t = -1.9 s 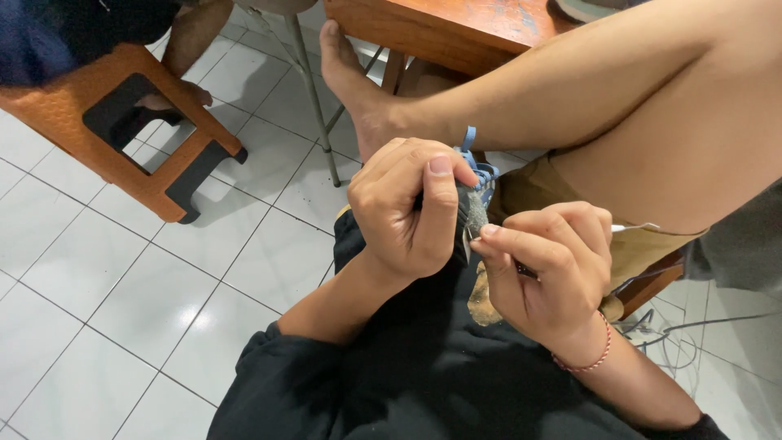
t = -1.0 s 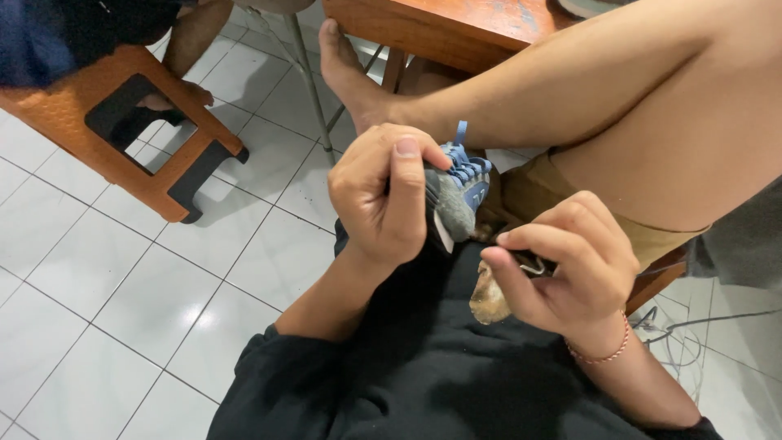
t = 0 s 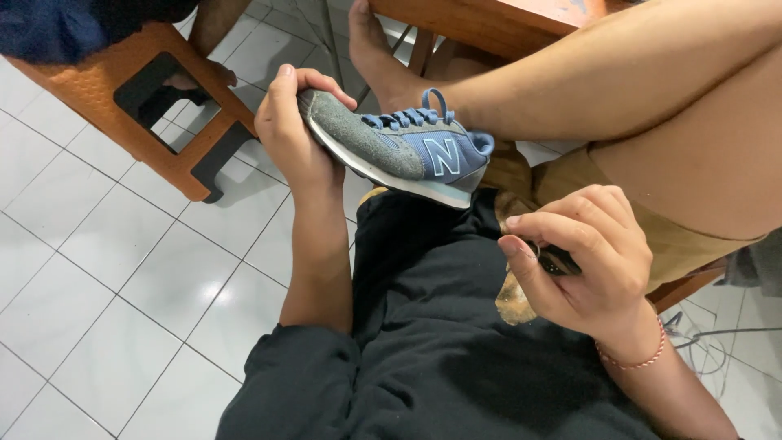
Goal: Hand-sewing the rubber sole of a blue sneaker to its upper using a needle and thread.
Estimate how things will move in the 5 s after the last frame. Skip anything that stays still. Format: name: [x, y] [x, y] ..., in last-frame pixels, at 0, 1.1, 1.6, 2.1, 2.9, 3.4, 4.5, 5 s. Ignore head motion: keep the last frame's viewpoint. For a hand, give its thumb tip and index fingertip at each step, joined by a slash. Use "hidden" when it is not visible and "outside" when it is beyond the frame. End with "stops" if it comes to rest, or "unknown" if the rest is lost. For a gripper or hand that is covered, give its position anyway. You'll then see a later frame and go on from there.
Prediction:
blue and grey sneaker: [401, 147] [423, 168] [429, 170] [430, 171] [437, 174] [455, 182] [463, 186] [473, 196]
thin metal hooked needle tool: [538, 251] [454, 218] [446, 221] [442, 220] [465, 229] [470, 227] [487, 229] [483, 238]
left hand: [287, 70]/[335, 93] [328, 93]/[374, 125] [339, 102]/[384, 131] [342, 104]/[387, 134] [353, 109]/[397, 138] [385, 122]/[429, 156] [400, 130]/[440, 161] [424, 155]/[458, 178]
right hand: [508, 236]/[519, 225] [483, 227]/[463, 212] [479, 231]/[456, 219] [475, 229]/[451, 216] [489, 238]/[477, 232] [497, 237]/[486, 227] [513, 232]/[503, 230] [512, 237]/[499, 232]

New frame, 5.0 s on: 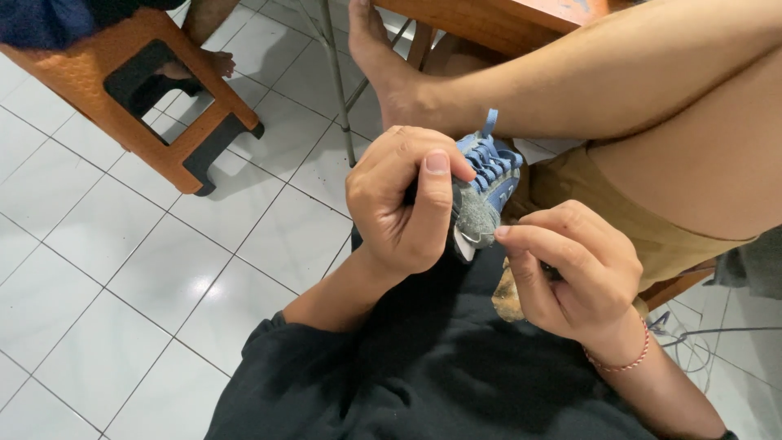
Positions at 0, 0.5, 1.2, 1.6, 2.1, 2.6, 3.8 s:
blue and grey sneaker: [481, 196] [484, 197] [489, 196] [495, 195] [496, 197] stops
thin metal hooked needle tool: [487, 237] [492, 238] [500, 240] [502, 234] [496, 220] stops
left hand: [434, 153]/[466, 176] [436, 157]/[468, 180] [443, 155]/[472, 186] [452, 165]/[476, 192] [457, 171]/[478, 196] [465, 180]/[483, 204] [462, 181]/[483, 202]
right hand: [517, 237]/[504, 232] [516, 239]/[507, 236] [524, 237]/[517, 236] [533, 233]/[522, 226] [527, 234]/[512, 223] stops

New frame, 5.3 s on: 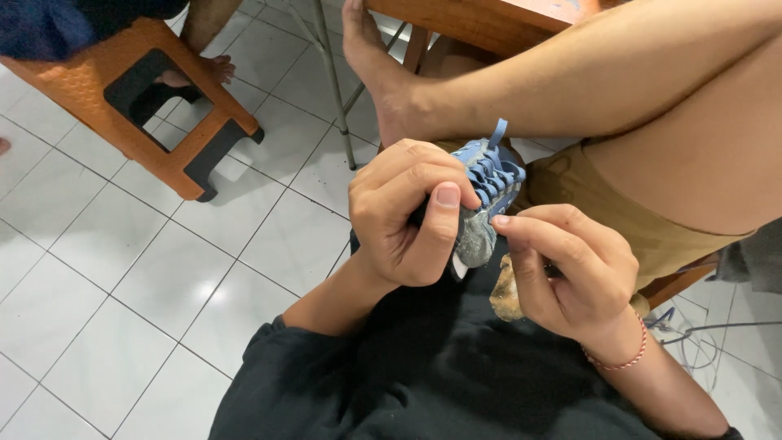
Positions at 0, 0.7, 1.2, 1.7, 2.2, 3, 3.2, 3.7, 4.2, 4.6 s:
blue and grey sneaker: [487, 200] [484, 204] [484, 203] [484, 205] [481, 221] [518, 238] [526, 240] stops
thin metal hooked needle tool: [489, 220] [481, 227] [487, 232] [486, 222] [501, 269] [589, 260] stops
left hand: [448, 183]/[467, 204] [444, 189]/[466, 206] [444, 186]/[464, 207] [446, 188]/[467, 207] [441, 235]/[454, 256] [516, 214]/[510, 217] [515, 215]/[516, 224] stops
right hand: [518, 232]/[503, 222] [508, 245]/[493, 231] [515, 241]/[500, 233] [515, 235]/[501, 224] [530, 254]/[512, 257] [549, 280]/[543, 268] [543, 274]/[539, 262] [556, 252]/[530, 258] [558, 254]/[529, 260] [573, 256]/[524, 267]

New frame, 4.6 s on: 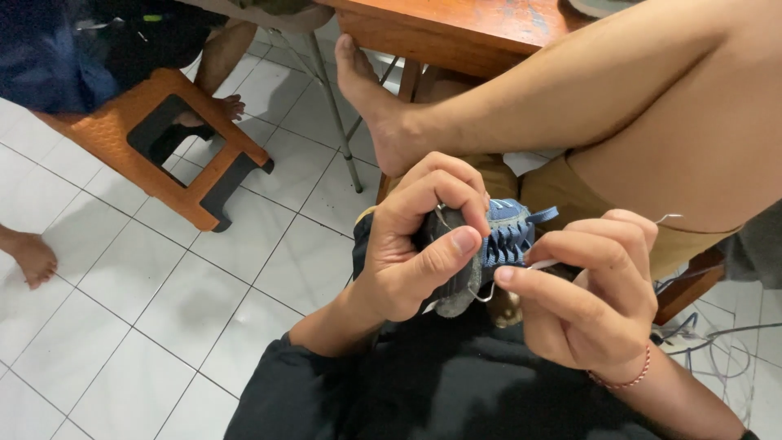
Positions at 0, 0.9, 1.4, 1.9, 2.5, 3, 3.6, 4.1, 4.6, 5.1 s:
blue and grey sneaker: [484, 249] [475, 241] [475, 235] stops
left hand: [472, 227]/[481, 231] [432, 192]/[476, 215] [420, 178]/[470, 203] stops
right hand: [544, 260]/[499, 272] [534, 249]/[498, 263] [529, 271]/[498, 276] [532, 258]/[493, 270] [534, 255]/[495, 269] [546, 248]/[496, 267] [526, 268]/[491, 277] [531, 258]/[494, 268] [530, 258]/[497, 266] [520, 260]/[492, 269]

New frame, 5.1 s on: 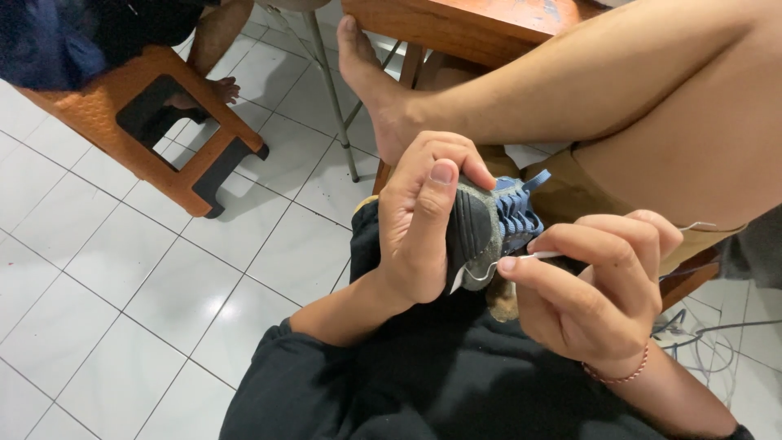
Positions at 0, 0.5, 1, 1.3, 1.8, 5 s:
blue and grey sneaker: [487, 226] [486, 226] [487, 227] [489, 227] [491, 227] [428, 192]
left hand: [441, 165]/[487, 189] [439, 165]/[484, 189] [441, 165]/[486, 188] [442, 168]/[487, 191] [444, 167]/[488, 188] [290, 134]/[359, 151]
right hand: [536, 252]/[506, 261] [535, 246]/[501, 263] [548, 246]/[499, 264] [549, 247]/[506, 263] [558, 251]/[504, 265] [758, 413]/outside

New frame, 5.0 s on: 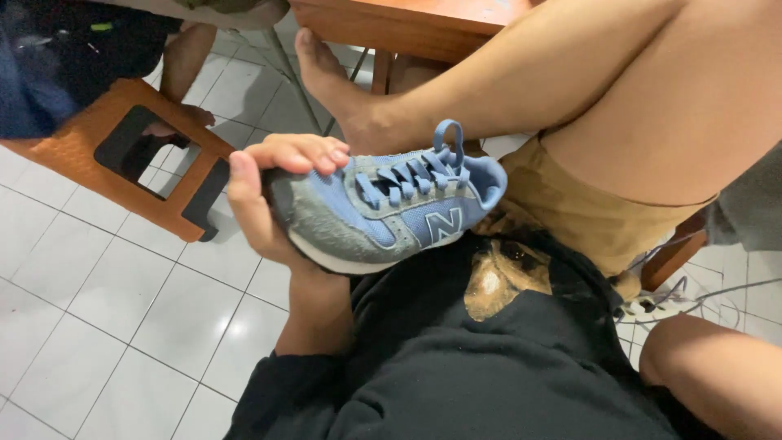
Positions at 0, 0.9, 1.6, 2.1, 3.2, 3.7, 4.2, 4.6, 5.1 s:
blue and grey sneaker: [385, 205] [521, 231] [521, 224] [519, 224] [538, 218] [513, 218] [517, 210] [523, 203] [525, 205]
thin metal hooked needle tool: hidden [652, 268] [659, 262] [657, 263] [661, 256] [644, 259] [661, 258] [643, 247] [646, 243]
left hand: [236, 163]/[308, 172] [439, 145]/[448, 161] [440, 138]/[448, 154] [437, 135]/[448, 153] [412, 129]/[464, 136] [486, 184]/[465, 146] [482, 162]/[466, 137] [477, 150]/[460, 132] [478, 152]/[463, 133]
right hand: [729, 401]/[773, 391] [606, 293]/[628, 242] [611, 283]/[629, 233] [611, 280]/[628, 234] [625, 275]/[640, 228] [628, 257]/[616, 240] [649, 274]/[635, 241] [637, 259]/[605, 233] [641, 260]/[606, 234]

